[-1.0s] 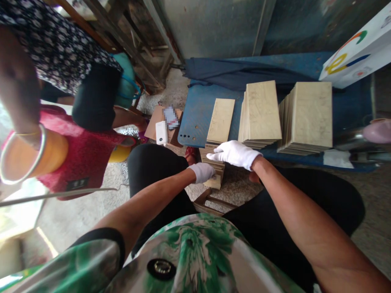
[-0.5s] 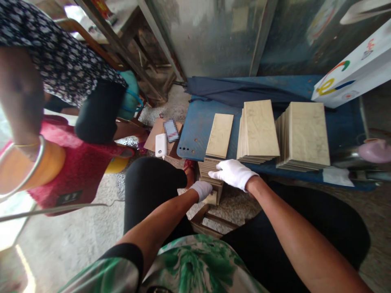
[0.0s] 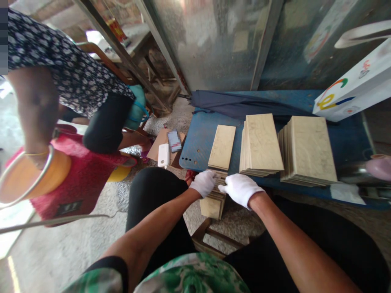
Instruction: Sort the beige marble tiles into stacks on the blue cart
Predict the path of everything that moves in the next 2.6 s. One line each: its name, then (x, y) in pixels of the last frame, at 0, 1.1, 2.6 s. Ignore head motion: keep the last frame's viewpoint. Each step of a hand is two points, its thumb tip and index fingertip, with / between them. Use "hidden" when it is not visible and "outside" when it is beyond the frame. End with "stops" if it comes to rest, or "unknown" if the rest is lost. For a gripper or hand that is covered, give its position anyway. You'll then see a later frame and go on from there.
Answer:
narrow beige marble tile: (218, 178) (223, 141) (221, 143)
left hand: (218, 174)/(216, 175) (234, 157)/(213, 143) (230, 210)/(203, 178)
right hand: (220, 188)/(228, 189) (217, 191)/(223, 193) (229, 154)/(226, 161)

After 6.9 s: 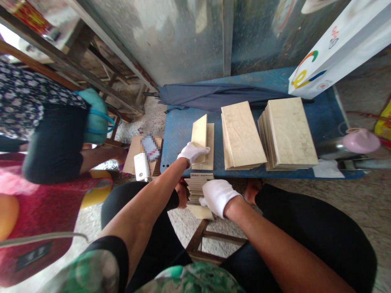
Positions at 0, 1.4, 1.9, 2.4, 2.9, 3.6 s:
narrow beige marble tile: (199, 137) (202, 153) stops
wide beige marble tile: hidden (212, 185) (209, 205) (213, 205) (217, 198) (218, 194)
left hand: (210, 150)/(200, 148) (217, 207)/(190, 177) (196, 191)/(196, 181) (206, 199)/(199, 194) (215, 193)/(212, 193) (221, 190)/(216, 190)
right hand: (202, 201)/(208, 196) (212, 152)/(213, 161) (191, 184)/(196, 185) (190, 187)/(201, 192) (199, 160)/(205, 169) (199, 161)/(206, 170)

